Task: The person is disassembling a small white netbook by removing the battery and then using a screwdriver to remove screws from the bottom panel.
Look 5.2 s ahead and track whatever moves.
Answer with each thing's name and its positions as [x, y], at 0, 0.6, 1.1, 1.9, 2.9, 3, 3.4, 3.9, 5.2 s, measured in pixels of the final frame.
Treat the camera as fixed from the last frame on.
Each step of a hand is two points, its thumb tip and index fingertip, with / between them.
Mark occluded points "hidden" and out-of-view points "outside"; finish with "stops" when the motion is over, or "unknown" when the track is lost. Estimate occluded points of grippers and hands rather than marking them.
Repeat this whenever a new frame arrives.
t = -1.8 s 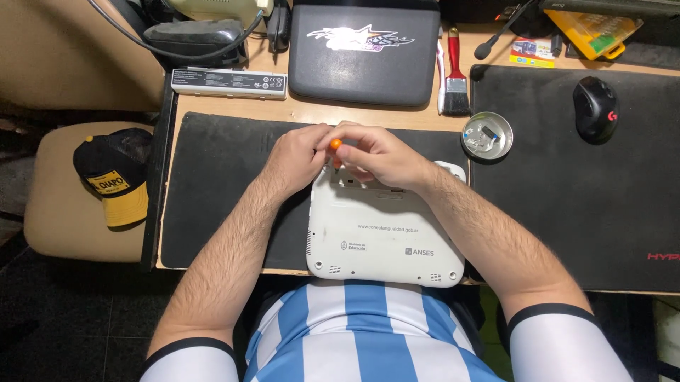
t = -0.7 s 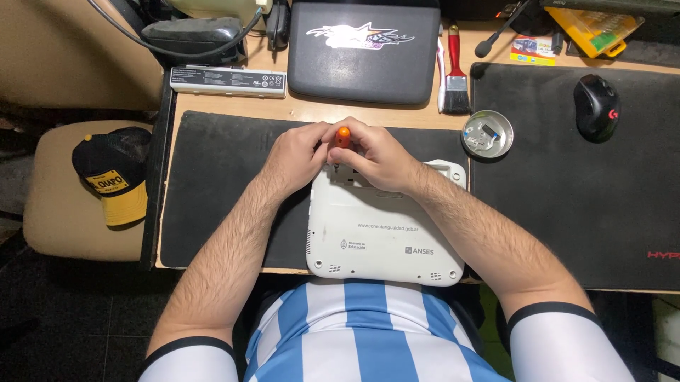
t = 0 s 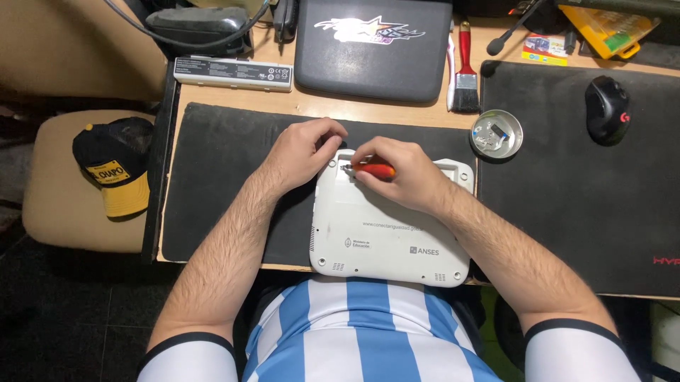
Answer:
red and orange screwdriver: [371, 170] [354, 178] [353, 179] [352, 177] [349, 180] [350, 180] [349, 179] [350, 177] [350, 147]
right hand: [359, 172]/[357, 159] [357, 186]/[366, 189] [354, 190]/[365, 192] [351, 193]/[364, 193] [351, 192]/[362, 192] [351, 191]/[362, 192] [350, 193]/[361, 192] [350, 194]/[360, 192] [349, 156]/[347, 135]

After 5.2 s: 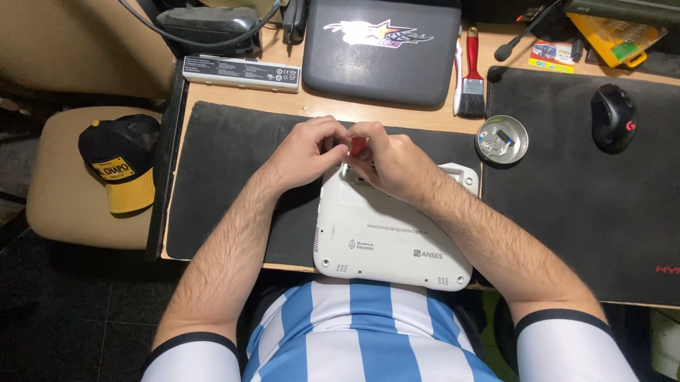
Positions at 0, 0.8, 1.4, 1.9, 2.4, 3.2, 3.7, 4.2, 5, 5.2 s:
left hand: [346, 151]/[352, 145] [348, 150]/[354, 121] [352, 170]/[356, 133] [357, 168]/[358, 121] [350, 167]/[366, 118] [337, 155]/[354, 144] stops
right hand: [354, 157]/[354, 136] [358, 139]/[347, 125] [354, 142]/[339, 128] [347, 155]/[343, 131] [355, 144]/[339, 141] [353, 143]/[352, 128] [351, 150]/[351, 137] stops

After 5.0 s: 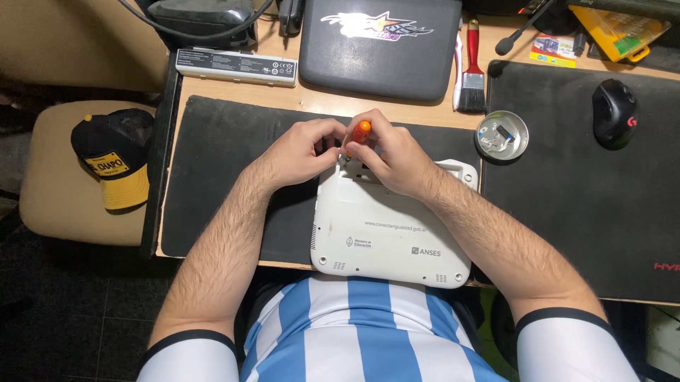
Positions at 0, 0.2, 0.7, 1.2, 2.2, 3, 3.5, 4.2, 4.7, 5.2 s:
red and orange screwdriver: [358, 137] [358, 137] [358, 140] [374, 187] [358, 188] [372, 171] [360, 170] [363, 170] [359, 171] [372, 172]
right hand: [348, 144]/[349, 130] [349, 144]/[349, 130] [350, 147]/[350, 134] [363, 186]/[366, 180] [350, 190]/[363, 191] [380, 178]/[380, 176] [377, 174]/[376, 172] [376, 171]/[375, 167] [374, 180]/[377, 174] [372, 182]/[376, 176]

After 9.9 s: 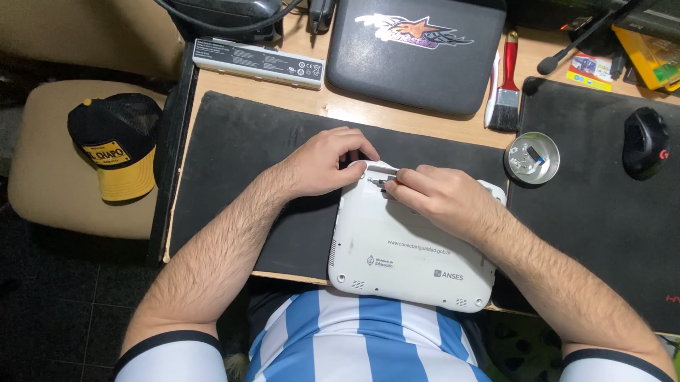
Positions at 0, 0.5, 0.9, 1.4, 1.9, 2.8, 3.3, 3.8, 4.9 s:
red and orange screwdriver: [382, 185] [384, 187] [385, 187] [385, 186] [403, 149] [394, 144] [391, 143] [381, 140] [384, 137]
right hand: [397, 194]/[399, 191] [399, 194]/[399, 190] [399, 192]/[398, 189] [395, 185]/[393, 179] [387, 161]/[390, 140] [381, 160]/[394, 128] [379, 157]/[387, 125] [370, 152]/[370, 119] [371, 149]/[372, 117]

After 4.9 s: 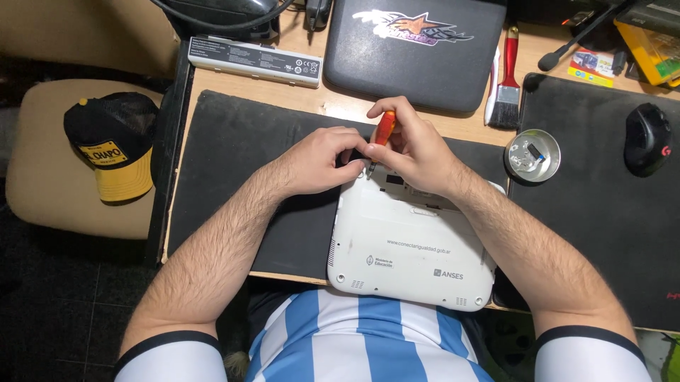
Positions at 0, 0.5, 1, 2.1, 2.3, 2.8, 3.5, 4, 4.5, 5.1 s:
red and orange screwdriver: [382, 135] [390, 137] [393, 137] [387, 186] [382, 185] [380, 187] hidden hidden hidden hidden
left hand: [360, 163]/[371, 158] [360, 164]/[371, 157] [358, 164]/[371, 157] [362, 165]/[366, 168] [363, 172]/[364, 174] [377, 173]/[371, 171] [377, 175]/[376, 171] [374, 176]/[377, 173] stops
right hand: [369, 147]/[371, 114] [374, 150]/[385, 120] [373, 151]/[389, 125] [400, 190]/[394, 181] [393, 188]/[392, 186] stops

